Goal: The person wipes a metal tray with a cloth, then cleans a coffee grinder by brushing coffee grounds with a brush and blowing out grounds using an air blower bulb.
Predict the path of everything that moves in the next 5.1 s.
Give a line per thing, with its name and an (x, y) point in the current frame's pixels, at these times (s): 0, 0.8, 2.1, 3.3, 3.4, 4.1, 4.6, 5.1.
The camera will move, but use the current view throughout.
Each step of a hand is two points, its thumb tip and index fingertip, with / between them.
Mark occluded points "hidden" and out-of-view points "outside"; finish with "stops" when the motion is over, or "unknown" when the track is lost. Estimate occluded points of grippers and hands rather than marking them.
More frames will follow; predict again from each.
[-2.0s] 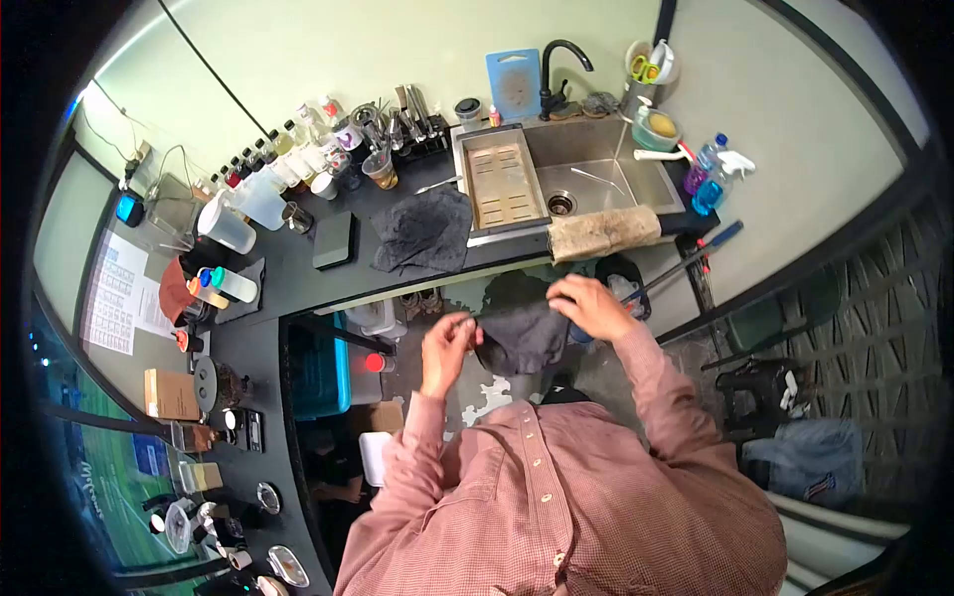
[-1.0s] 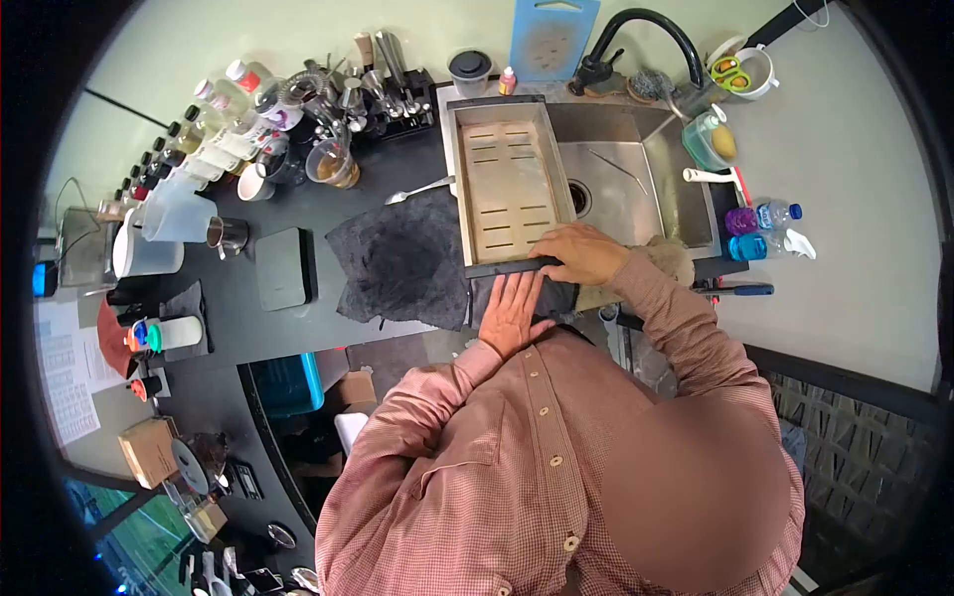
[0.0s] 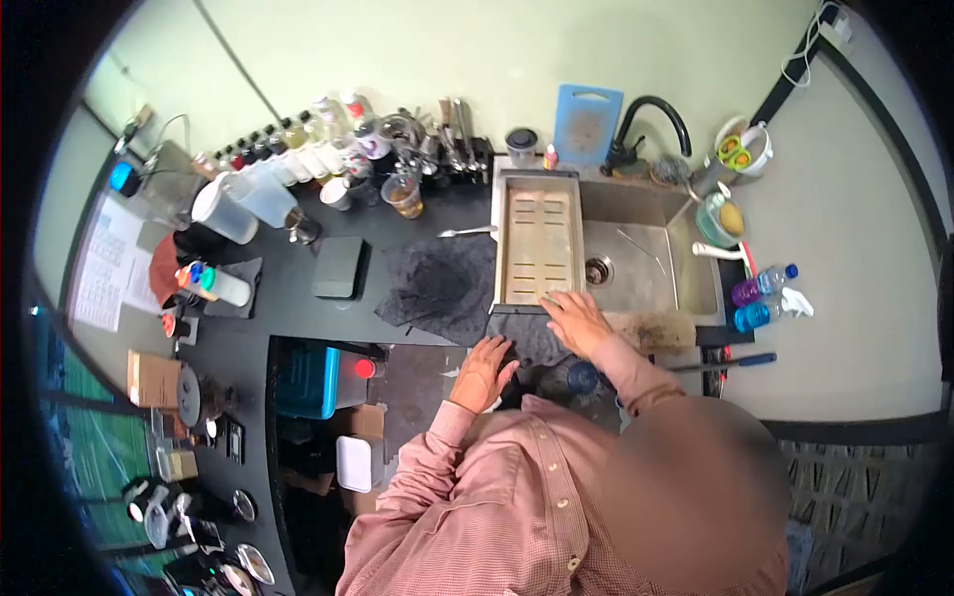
black rubber air blower bulb: hidden hidden (244, 585) (244, 585) (244, 585) (244, 581) outside outside
left hand: (515, 365)/(507, 342) (426, 490)/(423, 469) unknown
right hand: (551, 321)/(544, 301) (462, 420)/(459, 421) unknown

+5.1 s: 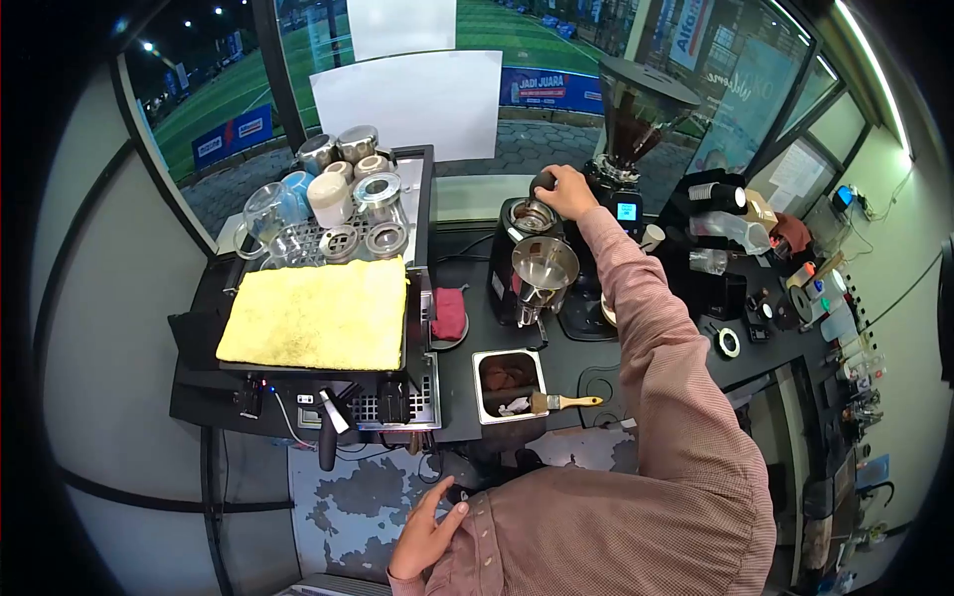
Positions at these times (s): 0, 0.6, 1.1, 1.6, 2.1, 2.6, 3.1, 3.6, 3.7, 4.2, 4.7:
black rubber air blower bulb: (544, 183) (535, 179) (529, 182) (526, 183) (535, 187) (532, 191) stops
left hand: (464, 508)/(449, 482) (526, 502)/(501, 481) (567, 494)/(539, 480) (580, 493)/(547, 481) (582, 490)/(552, 476) (582, 486)/(552, 475) (579, 485)/(548, 474) stops
right hand: (536, 191)/(543, 173) (529, 190)/(532, 169) (525, 189)/(526, 177) (524, 188)/(524, 174) (536, 194)/(533, 178) (534, 198)/(528, 183) stops

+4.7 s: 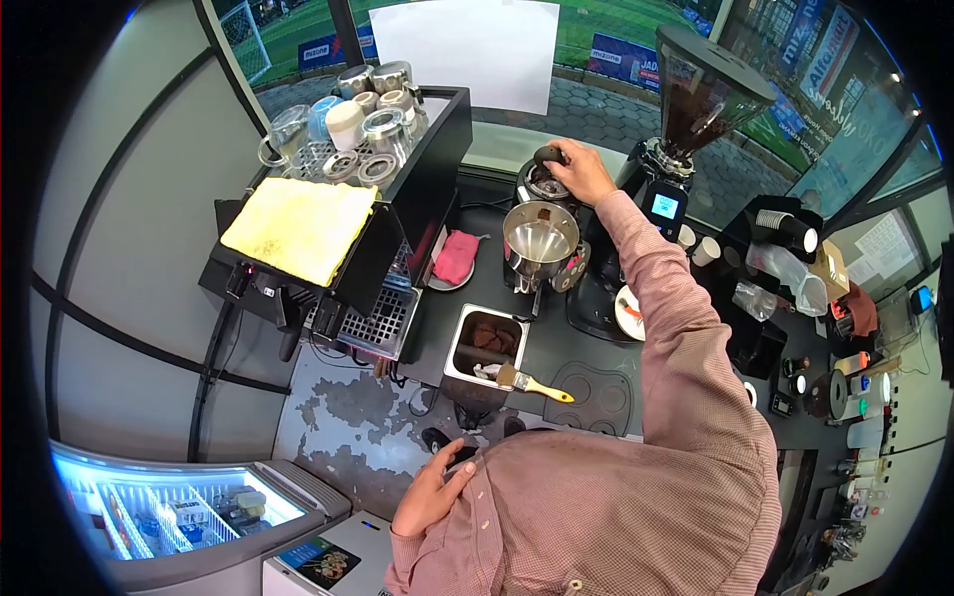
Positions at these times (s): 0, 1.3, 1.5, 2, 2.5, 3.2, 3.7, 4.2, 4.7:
left hand: (472, 467)/(459, 442) (477, 458)/(464, 433) (476, 455)/(464, 433) (474, 455)/(462, 431) (477, 452)/(466, 429) stops
right hand: (548, 162)/(548, 147) (551, 173)/(556, 159) (549, 172)/(555, 158) (548, 168)/(551, 153) (544, 170)/(546, 153) (538, 168)/(543, 153) (537, 165)/(542, 149) (532, 171)/(537, 153) (526, 170)/(529, 153)

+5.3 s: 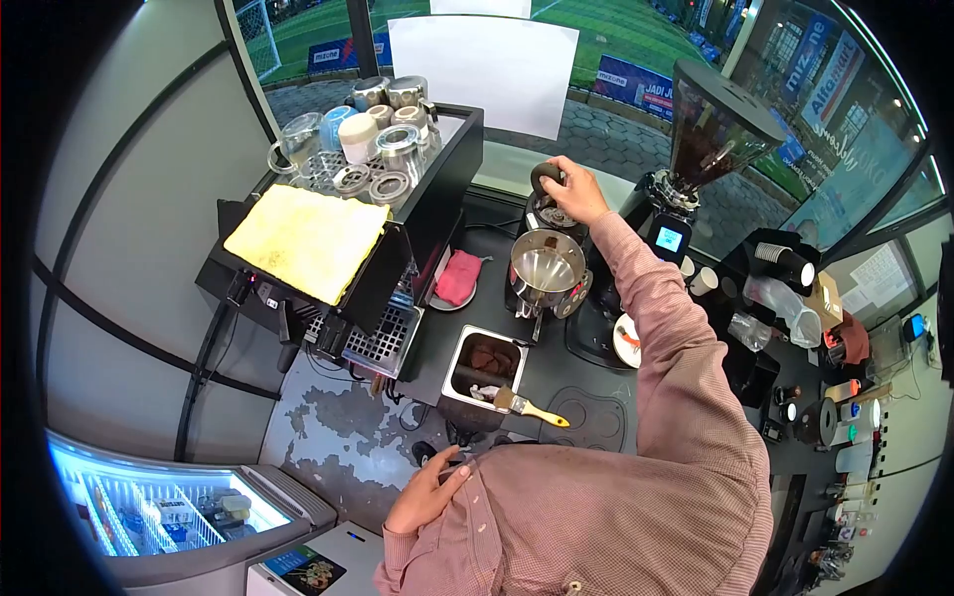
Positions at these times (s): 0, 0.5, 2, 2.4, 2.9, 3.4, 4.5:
black rubber air blower bulb: (546, 177) (564, 166) (583, 167) (589, 177) (595, 184) (593, 196) (561, 202)
left hand: (466, 471)/(455, 449) (464, 471)/(453, 449) (461, 474)/(451, 454) (467, 473)/(457, 453) (468, 471)/(458, 450) (469, 470)/(460, 450) (515, 208)/(519, 199)
right hand: (540, 182)/(545, 169) (559, 167)/(565, 154) (575, 175)/(582, 164) (584, 179)/(589, 166) (590, 186)/(596, 174) (590, 201)/(593, 187) (561, 205)/(563, 188)

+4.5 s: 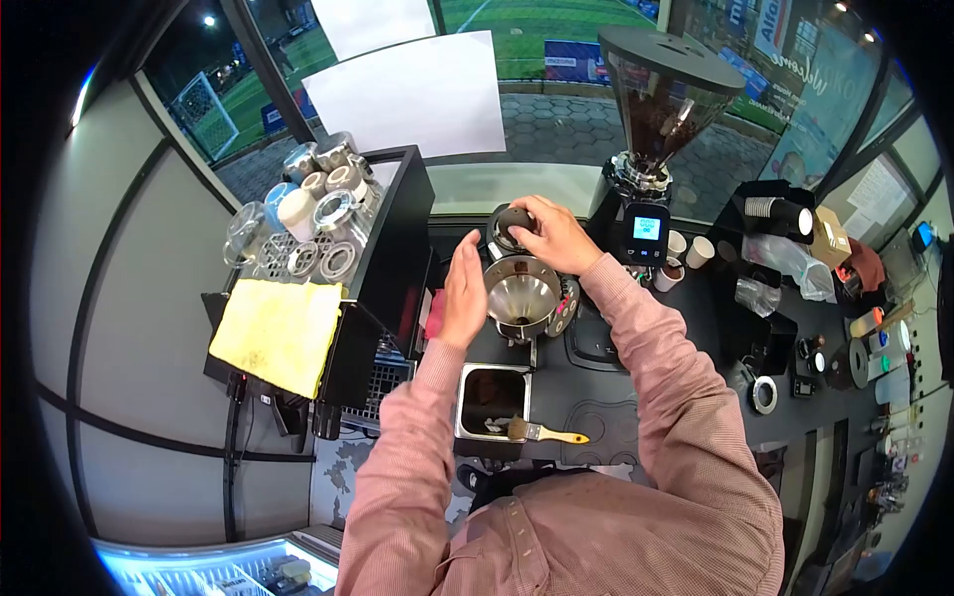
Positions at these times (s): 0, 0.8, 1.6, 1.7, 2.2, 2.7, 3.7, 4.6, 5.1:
black rubber air blower bulb: (516, 225) (520, 204) (525, 202) (523, 202) (520, 206) (520, 201) (521, 201) (525, 203) (531, 206)
right hand: (516, 228)/(514, 209) (511, 212)/(519, 192) (529, 209)/(529, 194) (527, 209)/(525, 194) (527, 213)/(522, 198) (526, 206)/(523, 190) (529, 209)/(521, 193) (533, 214)/(523, 196) (534, 218)/(530, 200)

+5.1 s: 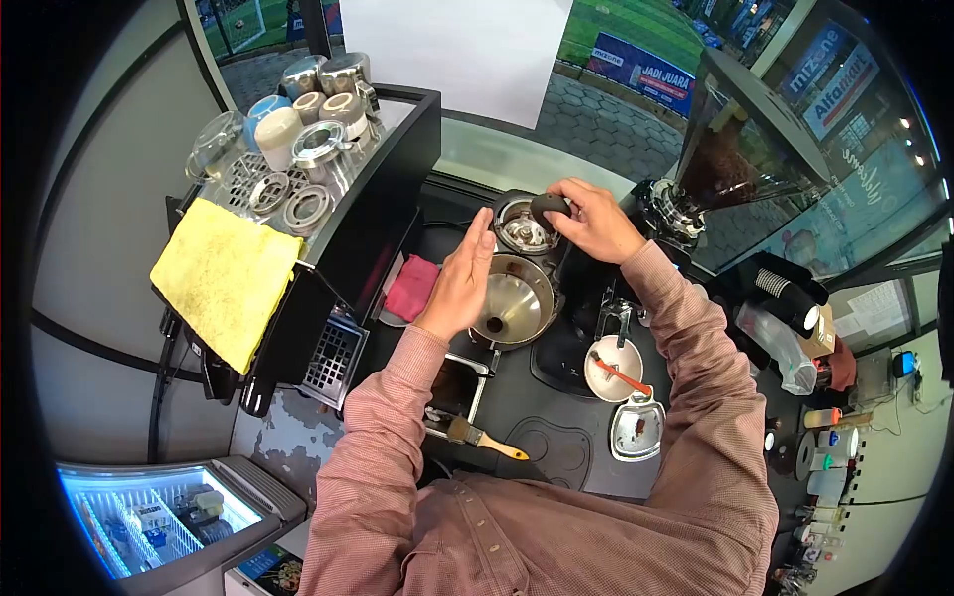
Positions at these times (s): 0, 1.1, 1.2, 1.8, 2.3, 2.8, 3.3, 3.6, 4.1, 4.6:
black rubber air blower bulb: (550, 206) (545, 208) (547, 211) (546, 208) (530, 214) stops
right hand: (550, 220)/(552, 198) (544, 219)/(544, 196) (544, 220)/(545, 198) (542, 217)/(543, 204) (530, 218)/(534, 199) (527, 216)/(531, 198) (521, 225)/(519, 204) (524, 225)/(523, 199) stops

